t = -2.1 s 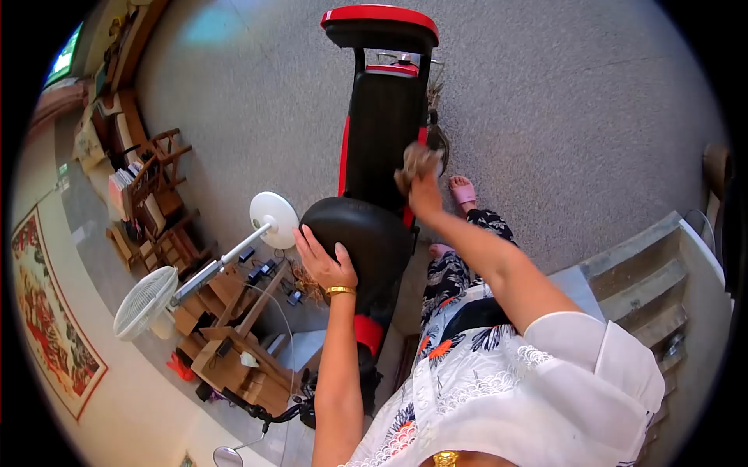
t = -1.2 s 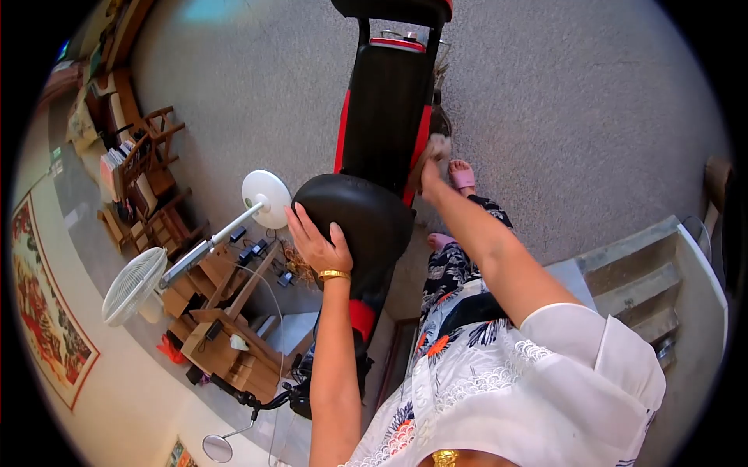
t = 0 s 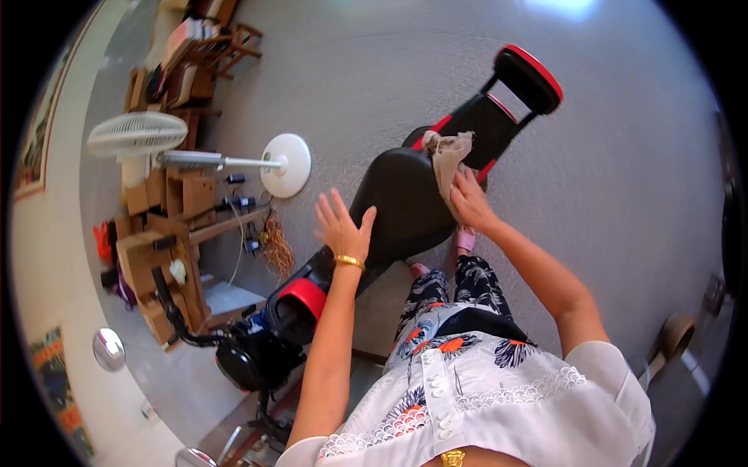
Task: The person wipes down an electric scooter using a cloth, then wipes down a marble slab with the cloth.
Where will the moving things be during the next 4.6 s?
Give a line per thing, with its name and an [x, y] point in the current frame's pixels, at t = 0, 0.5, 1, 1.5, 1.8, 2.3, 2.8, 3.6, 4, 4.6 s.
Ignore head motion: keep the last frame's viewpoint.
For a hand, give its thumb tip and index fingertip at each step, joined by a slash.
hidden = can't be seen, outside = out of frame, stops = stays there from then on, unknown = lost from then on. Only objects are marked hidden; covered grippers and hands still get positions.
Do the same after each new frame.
grey-brown cloth: [448, 160] [356, 190] [368, 170] [393, 202] [434, 164] [423, 171] [343, 300] [387, 283] [380, 268] [390, 175]
left hand: [376, 212]/[339, 190] [384, 236]/[348, 249] [395, 276]/[387, 270] [386, 288]/[382, 279] [381, 303]/[374, 292] [383, 310]/[378, 298] [333, 283]/[351, 273] [366, 263]/[380, 254] [351, 251]/[384, 244] [354, 289]/[361, 281]
right hand: [451, 187]/[447, 171] [348, 227]/[356, 215] [380, 180]/[381, 165] [393, 240]/[382, 216] [443, 192]/[445, 157] [395, 203]/[393, 181] [333, 292]/[330, 297] [331, 256]/[317, 249] [373, 262]/[373, 242] [384, 213]/[379, 205]

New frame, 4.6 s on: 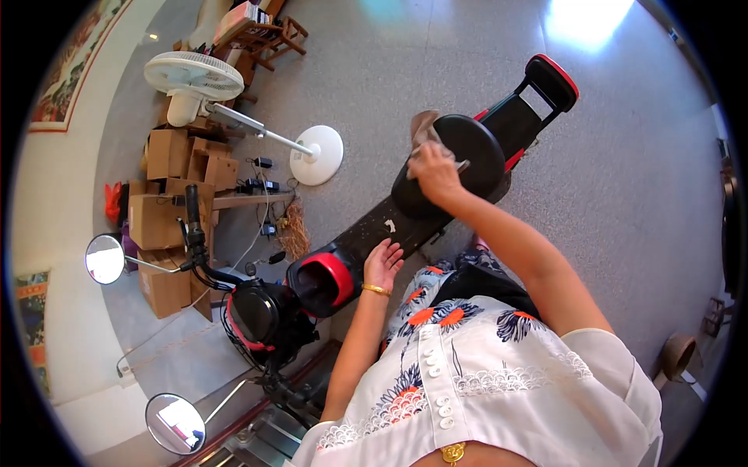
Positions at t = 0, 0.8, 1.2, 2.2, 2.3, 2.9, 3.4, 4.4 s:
grey-brown cloth: [428, 140] [423, 183] [514, 137] [528, 109] [522, 118] [505, 99] [465, 126] [481, 191]
left hand: [381, 244]/[387, 239] [379, 235]/[383, 229] [406, 177]/[396, 166] [460, 146]/[437, 119] stops
right hand: [419, 173]/[416, 165] [409, 202]/[408, 196] [510, 156]/[517, 147] [520, 122]/[522, 116] [508, 135]/[507, 124] [510, 105]/[509, 99] [466, 144]/[462, 142] [477, 196]/[482, 187]

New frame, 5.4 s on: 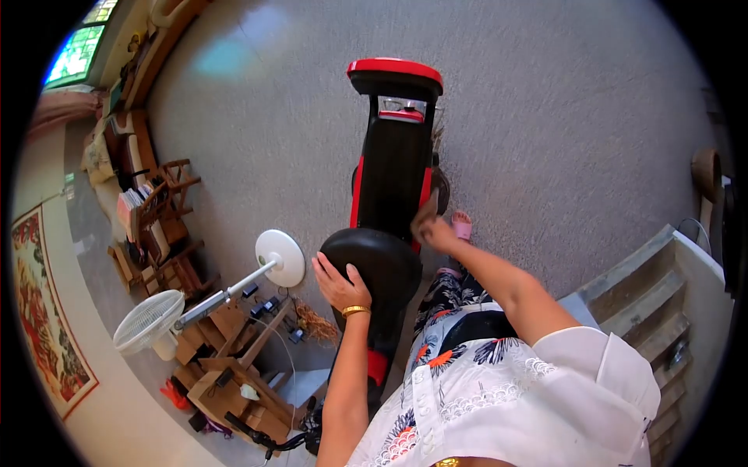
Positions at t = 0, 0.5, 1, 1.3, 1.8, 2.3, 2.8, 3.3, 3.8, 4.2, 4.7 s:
grey-brown cloth: [425, 217] [483, 154] [372, 81] [347, 95] [377, 73] [360, 74] [370, 107] [373, 128] [369, 173] [364, 100] [367, 89]
left hand: [348, 265]/[319, 254] [350, 257]/[320, 248] [356, 261]/[323, 252] [356, 272]/[327, 265] [399, 212]/[370, 207] [426, 114]/[407, 129] [413, 120]/[435, 115] [420, 107]/[431, 105] [422, 106]/[434, 104] [420, 108]/[431, 105] [431, 125]/[441, 117]
right hand: [423, 234]/[418, 229] [480, 154]/[472, 141] [406, 90]/[379, 77] [345, 90]/[332, 88] [373, 66]/[371, 74] [371, 73]/[354, 68] [358, 111]/[360, 117] [383, 124]/[382, 123] [380, 155]/[375, 171] [363, 99]/[370, 115] [358, 86]/[360, 91]

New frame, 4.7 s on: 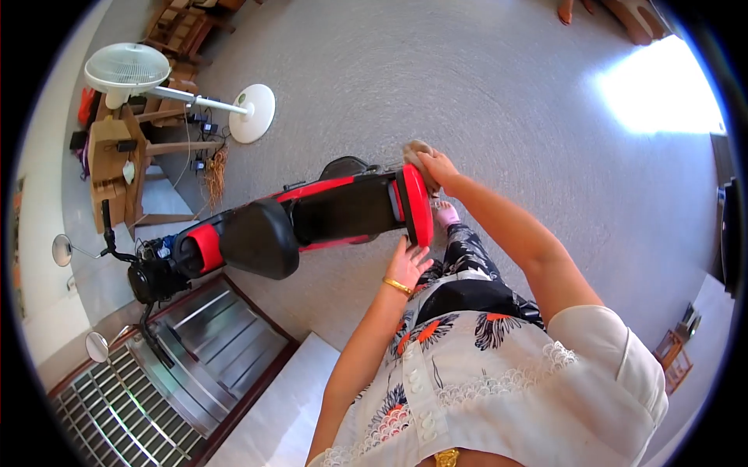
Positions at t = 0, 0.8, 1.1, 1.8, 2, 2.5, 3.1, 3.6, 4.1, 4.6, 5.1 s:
grey-brown cloth: [420, 160] [436, 206] [418, 143] [279, 243] [270, 230] [234, 260] [260, 217] [226, 243] [284, 235] [392, 209] [328, 208]
left hand: [402, 236]/[414, 237] [333, 347]/[338, 340] [354, 362]/[358, 354] [379, 369]/[382, 363] [374, 369]/[376, 364] [327, 348]/[328, 343] [273, 298]/[275, 291] [242, 271]/[245, 264] [255, 228]/[248, 206] [269, 227]/[259, 201] [265, 230]/[257, 203]
right hand: [418, 154]/[417, 151] [443, 186]/[429, 192] [412, 159]/[421, 136] [277, 241]/[264, 213] [269, 232]/[253, 209] [237, 261]/[219, 257] [251, 215]/[255, 196] [224, 246]/[223, 232] [283, 239]/[300, 228] [390, 208]/[408, 203] [326, 219]/[321, 211]

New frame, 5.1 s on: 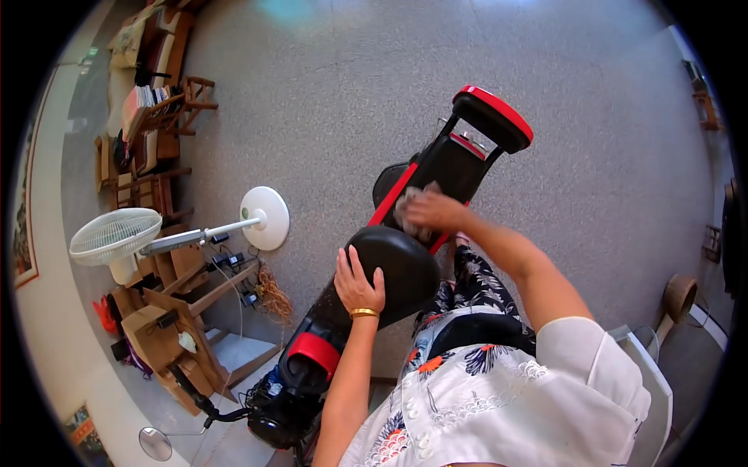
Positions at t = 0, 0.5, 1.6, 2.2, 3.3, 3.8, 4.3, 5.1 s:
grey-brown cloth: [415, 209] [390, 198] [432, 216] [459, 187] [465, 200] [453, 219] [433, 250] [451, 162]
right hand: [421, 220]/[410, 216] [391, 211]/[393, 198] [432, 228]/[426, 214] [468, 193]/[483, 187] [448, 216]/[463, 203] [456, 214]/[451, 213] [437, 237]/[433, 236] [436, 182]/[443, 164]

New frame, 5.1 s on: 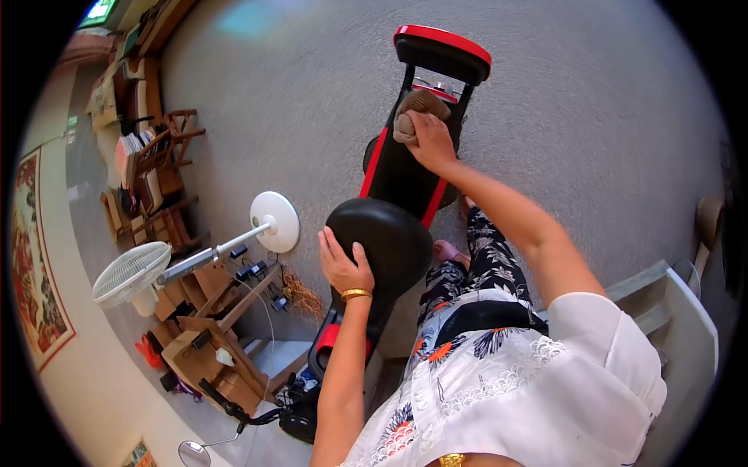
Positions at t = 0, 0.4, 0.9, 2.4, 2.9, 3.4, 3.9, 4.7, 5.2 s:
grey-brown cloth: [417, 114] [385, 180] [397, 100] [401, 37] [442, 41] [471, 43] [453, 60] [443, 81] [392, 46]
left hand: [357, 243]/[326, 228] [357, 247]/[327, 232] [357, 248]/[327, 233] [355, 250]/[326, 235] [357, 241]/[328, 228] [339, 223]/[322, 211] [430, 43]/[407, 80] [432, 68]/[410, 90] [446, 69]/[423, 77]
right hand: [407, 140]/[408, 118] [398, 206]/[388, 201] [394, 121]/[387, 104] [407, 47]/[402, 26] [453, 50]/[456, 26] [469, 42]/[459, 28] [450, 59]/[444, 56] [442, 85]/[432, 89] [403, 52]/[395, 42]

